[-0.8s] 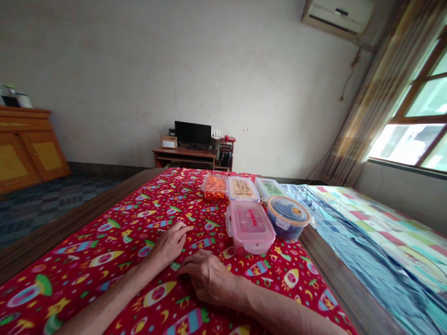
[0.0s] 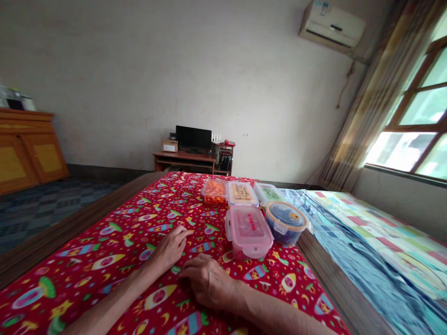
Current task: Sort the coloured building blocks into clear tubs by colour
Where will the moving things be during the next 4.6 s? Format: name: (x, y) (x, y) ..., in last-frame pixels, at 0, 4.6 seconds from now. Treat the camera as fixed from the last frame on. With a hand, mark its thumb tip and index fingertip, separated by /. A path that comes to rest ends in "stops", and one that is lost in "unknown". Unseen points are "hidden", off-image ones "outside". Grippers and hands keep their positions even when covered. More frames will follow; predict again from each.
clear rectangular tub (green blocks' tub): (268, 197) (278, 178)
clear blue-rimmed lid (green blocks' lid): (269, 193) (278, 170)
bunch of green building blocks: (268, 196) (277, 176)
right hand: (190, 286)/(175, 282) (288, 172)/(292, 178)

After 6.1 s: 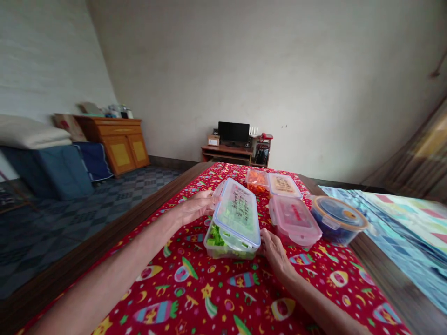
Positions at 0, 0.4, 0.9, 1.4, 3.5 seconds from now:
clear rectangular tub (green blocks' tub): (229, 238) (224, 229) (227, 234) (229, 224) (211, 211)
clear blue-rimmed lid (green blocks' lid): (238, 212) (231, 189) (242, 202) (207, 150) (189, 185)
bunch of green building blocks: (225, 234) (222, 229) (224, 230) (230, 222) (192, 224)
left hand: (226, 202)/(224, 199) (227, 173)/(231, 170) (237, 185)/(237, 181) (203, 166)/(206, 162) (192, 190)/(201, 185)
right hand: (264, 230)/(257, 241) (257, 232)/(250, 232) (246, 243)/(255, 221) (247, 244)/(249, 227) (208, 201)/(207, 202)

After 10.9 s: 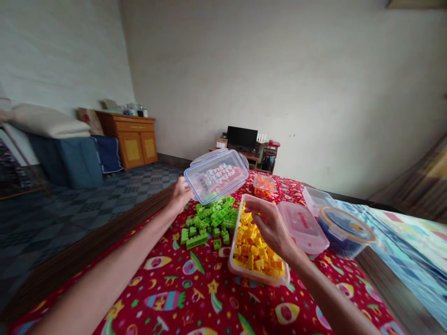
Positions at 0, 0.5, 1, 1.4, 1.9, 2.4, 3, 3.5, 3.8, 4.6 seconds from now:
clear rectangular tub (yellow blocks' tub): (259, 243) (259, 243) (259, 243) (259, 241) (260, 228) (245, 197) (238, 191) (239, 188) (236, 185) (237, 178)
clear blue-rimmed lid (yellow blocks' lid): (217, 175) (200, 178) stops
bunch of yellow building blocks: (256, 248) (256, 248) (256, 248) (258, 241) (259, 228) (240, 200) (234, 214) stops
left hand: (195, 187)/(191, 180) (196, 176)/(195, 176) (191, 185)/(190, 188) (201, 183)/(204, 187) (218, 195)/(223, 195) (220, 197)/(222, 190) (219, 195)/(221, 189) (239, 207)/(244, 208) (241, 215)/(247, 215) (238, 218)/(242, 216)
right hand: (253, 215)/(244, 206) (268, 225)/(258, 222) (274, 227)/(266, 225) (281, 248)/(282, 247) (282, 224)/(280, 229) (247, 186)/(244, 188) (235, 192)/(237, 194) (241, 191)/(241, 195) (242, 191)/(241, 195) (241, 186)/(241, 184)

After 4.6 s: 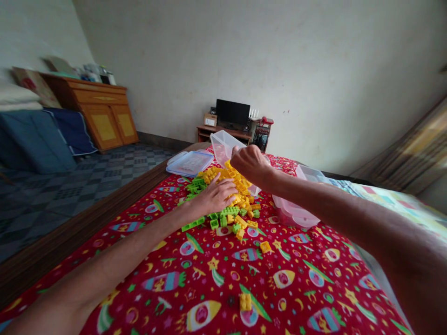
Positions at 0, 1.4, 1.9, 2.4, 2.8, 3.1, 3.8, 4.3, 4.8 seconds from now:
clear rectangular tub (yellow blocks' tub): (232, 156) (291, 163) (286, 168) (281, 171) stops
left hand: (234, 198)/(238, 196) (229, 191)/(234, 191) (228, 193)/(234, 192) (229, 193)/(234, 192) (221, 189)/(230, 188) (199, 273)/(214, 270) unknown
right hand: (236, 164)/(236, 163) (305, 163)/(304, 157) unknown

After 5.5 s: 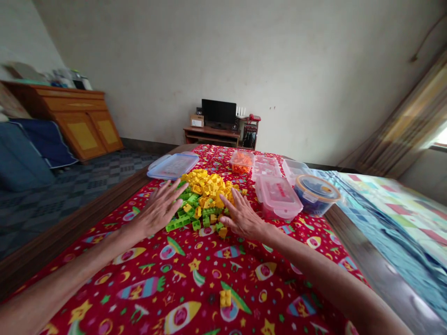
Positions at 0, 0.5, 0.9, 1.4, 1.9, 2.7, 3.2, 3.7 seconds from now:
left hand: (181, 203)/(187, 187) (191, 213)/(192, 190) (198, 183)/(203, 166) (205, 158)/(209, 151) (199, 157)/(204, 153) (200, 156)/(205, 154) (207, 159)/(214, 155) (228, 176)/(235, 174)
right hand: (219, 222)/(219, 197) (210, 230)/(206, 202) (261, 170)/(256, 165) (249, 167)/(246, 165) (243, 168)/(238, 163) (253, 164)/(253, 163) (291, 200)/(289, 203) (308, 202)/(309, 218)

